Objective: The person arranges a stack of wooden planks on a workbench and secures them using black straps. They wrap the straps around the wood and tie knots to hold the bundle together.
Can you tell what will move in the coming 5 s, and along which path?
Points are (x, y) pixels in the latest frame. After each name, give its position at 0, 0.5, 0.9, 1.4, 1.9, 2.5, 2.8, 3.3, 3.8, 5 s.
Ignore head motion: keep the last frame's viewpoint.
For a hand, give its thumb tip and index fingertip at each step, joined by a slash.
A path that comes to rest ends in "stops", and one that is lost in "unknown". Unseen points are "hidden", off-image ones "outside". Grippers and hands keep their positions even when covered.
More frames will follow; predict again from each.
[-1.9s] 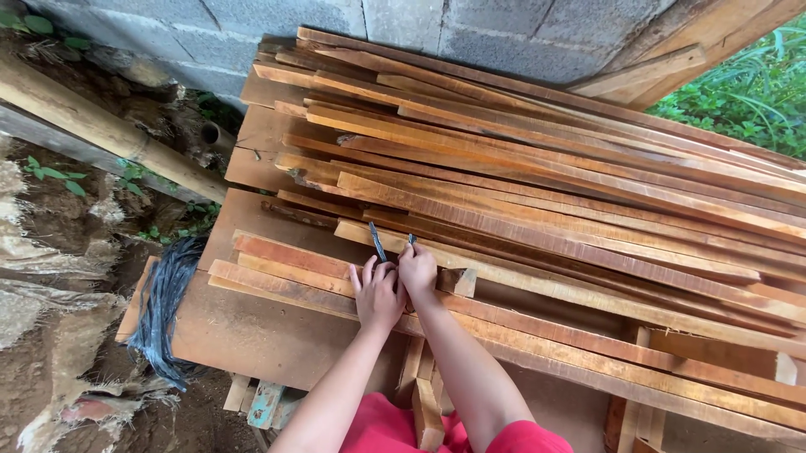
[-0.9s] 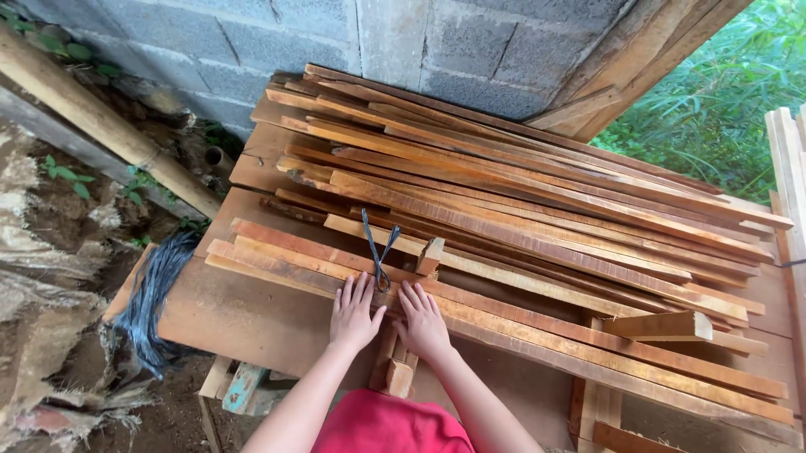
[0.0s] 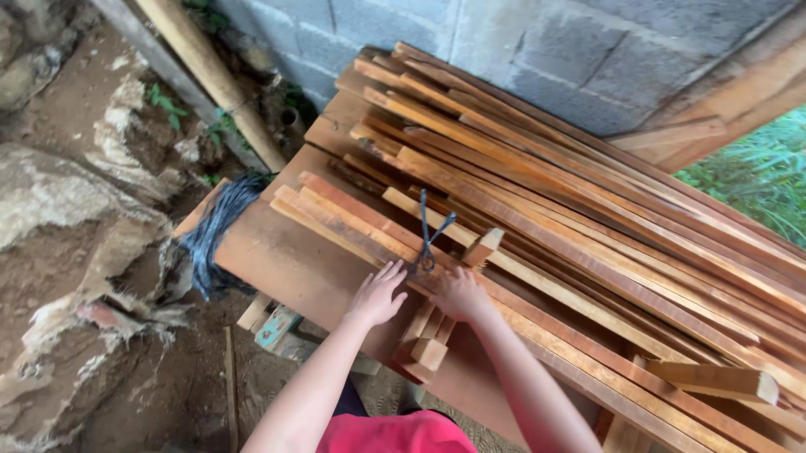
bundle of wooden planks: (504, 321) (504, 321) (504, 321) (504, 321) (504, 321) (504, 321) (504, 321) (531, 353) (500, 342) (505, 349)
black strap: hidden hidden (246, 229) (256, 241) (315, 235) (434, 266) (499, 311) (582, 368) (595, 386) (643, 438)
left hand: (404, 297)/(405, 273) (249, 259)/(255, 257) (212, 228)/(222, 220) (222, 226)/(229, 224) (224, 239)/(226, 230) (370, 244)/(369, 242) (465, 300)/(467, 286) (546, 347)/(544, 324) (549, 401)/(571, 347) (557, 416)/(572, 353)
right hand: (428, 299)/(443, 274) (301, 237)/(311, 234) (245, 223)/(258, 227) (257, 233)/(264, 230) (312, 246)/(311, 243) (437, 284)/(434, 285) (492, 325)/(489, 324) (569, 381)/(559, 373) (595, 396)/(594, 391) (603, 440)/(582, 441)

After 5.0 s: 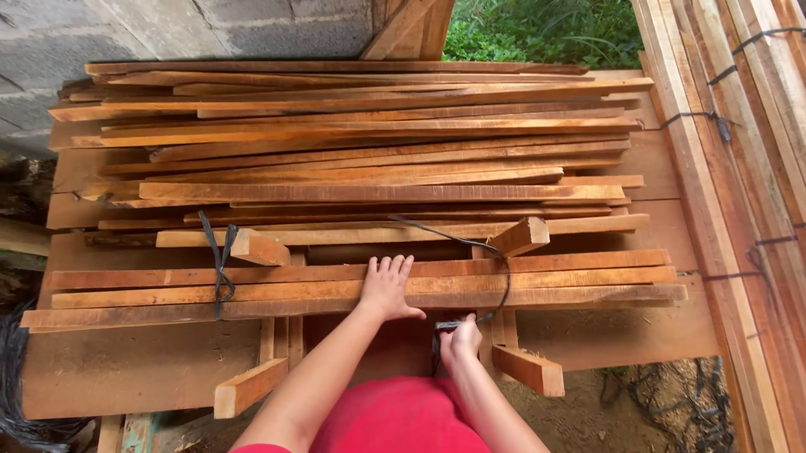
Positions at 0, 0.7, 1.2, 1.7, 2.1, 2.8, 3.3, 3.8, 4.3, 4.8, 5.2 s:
black strap: (508, 279) (517, 283) (518, 283) (447, 300) (408, 311) (411, 344) (443, 324) (447, 291) (451, 254) (439, 256) (449, 266)
left hand: (421, 318)/(410, 257) (410, 314)/(409, 257) (397, 310)/(408, 259) (446, 293)/(441, 283) (404, 264)/(413, 280) (412, 358)/(409, 362) (415, 249)/(417, 243) (453, 256)/(434, 265) (456, 248)/(455, 248) (441, 257)/(436, 255) (438, 255)/(438, 256)
right hand: (477, 305)/(471, 313) (478, 305)/(470, 309) (483, 307)/(467, 307) (436, 315)/(431, 336) (422, 347)/(430, 323) (417, 338)/(412, 344) (442, 322)/(437, 322) (440, 303)/(432, 301) (449, 317)/(439, 323) (447, 308)/(453, 327) (454, 202)/(447, 219)

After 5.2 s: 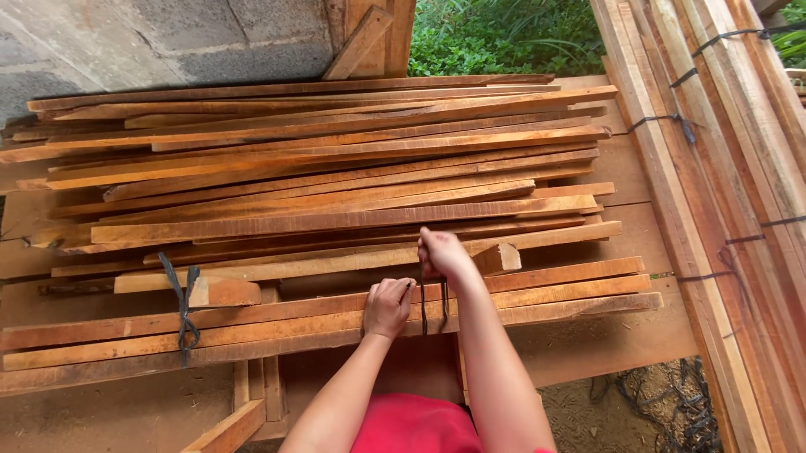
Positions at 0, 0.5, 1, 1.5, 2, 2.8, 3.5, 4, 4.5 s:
black strap: (423, 296) (414, 257) (416, 261) (442, 265) (425, 261) (417, 265) (423, 272) stops
left hand: (411, 285)/(412, 285) (414, 292)/(419, 285) (412, 290)/(413, 288) (412, 271)/(419, 275) (427, 268)/(430, 273) (417, 271)/(418, 278) (427, 282)/(423, 283) stops
right hand: (422, 229)/(417, 247) (437, 185)/(414, 186) (413, 269)/(415, 275) (440, 268)/(432, 269) (420, 286)/(416, 280) (422, 283)/(417, 292) (429, 274)/(427, 286) (432, 273)/(425, 280) (428, 292)/(422, 278)

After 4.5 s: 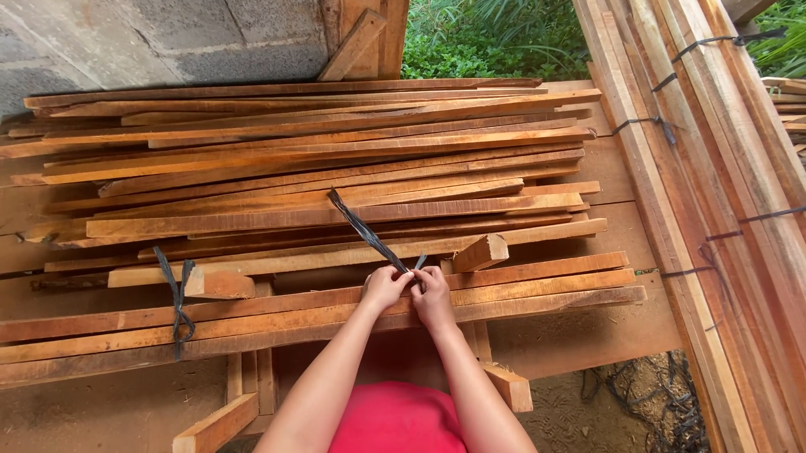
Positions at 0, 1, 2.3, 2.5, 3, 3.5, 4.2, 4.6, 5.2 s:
left hand: (410, 277)/(407, 279) (406, 267)/(406, 279) (413, 274)/(411, 280) (412, 270)/(412, 282) (411, 270)/(415, 271) (408, 259)/(415, 270) (422, 268)/(411, 277) (413, 272)/(403, 283) (408, 271)/(401, 282)
right hand: (417, 287)/(411, 273) (416, 270)/(405, 273) (406, 302)/(409, 308) (405, 303)/(409, 308) (406, 301)/(409, 304) (408, 305)/(408, 311) (416, 299)/(408, 306) (412, 296)/(406, 309) (417, 249)/(408, 266)

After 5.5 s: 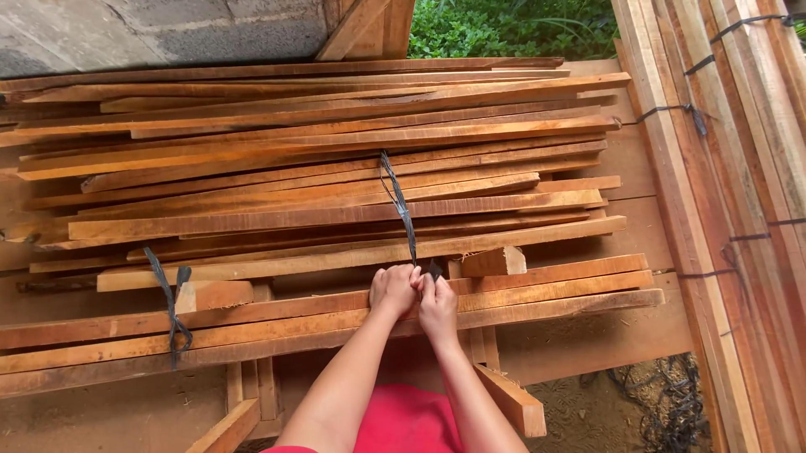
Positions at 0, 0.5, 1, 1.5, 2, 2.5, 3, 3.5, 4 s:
black strap: (416, 264) (414, 269) (415, 264) (420, 261) (430, 262) (428, 264) (434, 268) (430, 273) (431, 276)
left hand: (416, 274)/(410, 286) (418, 272)/(410, 283) (414, 249)/(412, 255) (426, 243)/(425, 248) (422, 271)/(424, 265) (418, 273)/(420, 270) (421, 276)/(421, 274) stops
right hand: (427, 275)/(416, 295) (438, 277)/(422, 281) (421, 270)/(418, 268) (420, 277)/(417, 270) (425, 268)/(420, 277) (420, 270)/(420, 275) (429, 278)/(424, 274) (429, 281)/(433, 270) (415, 288)/(424, 272)

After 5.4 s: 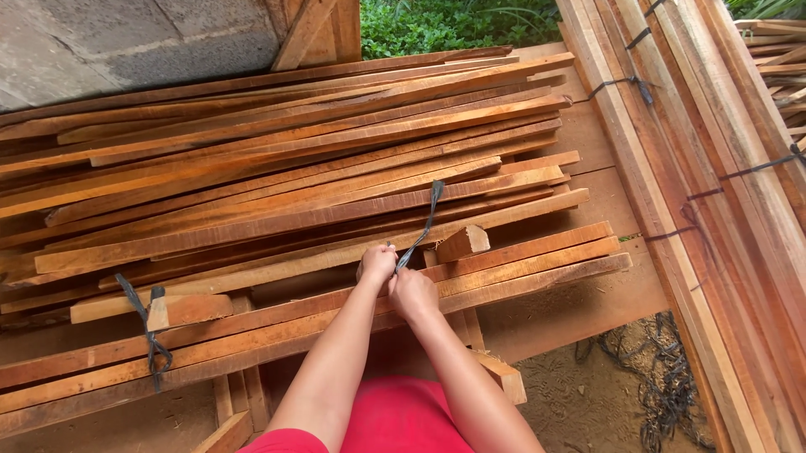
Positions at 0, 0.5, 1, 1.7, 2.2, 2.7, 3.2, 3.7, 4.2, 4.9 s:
black strap: (401, 266) (395, 277) (400, 273) (396, 282) (397, 280) (391, 267) (395, 257) (394, 253) (391, 257) (399, 266)
left hand: (393, 249)/(399, 260) (389, 242)/(395, 254) (400, 247)/(405, 256) (384, 251)/(393, 257) (381, 245)/(388, 249) (391, 240)/(394, 244) (382, 275)/(389, 274) (384, 283)/(389, 283) (391, 270)/(390, 281) (318, 298)/(303, 287)
right hand: (397, 280)/(402, 286) (398, 302)/(403, 311) (406, 287)/(403, 286) (401, 298)/(395, 309) (397, 304)/(398, 307) (389, 269)/(396, 261) (385, 249)/(385, 254) (388, 247)/(387, 254) (383, 247)/(380, 256) (350, 283)/(350, 280)

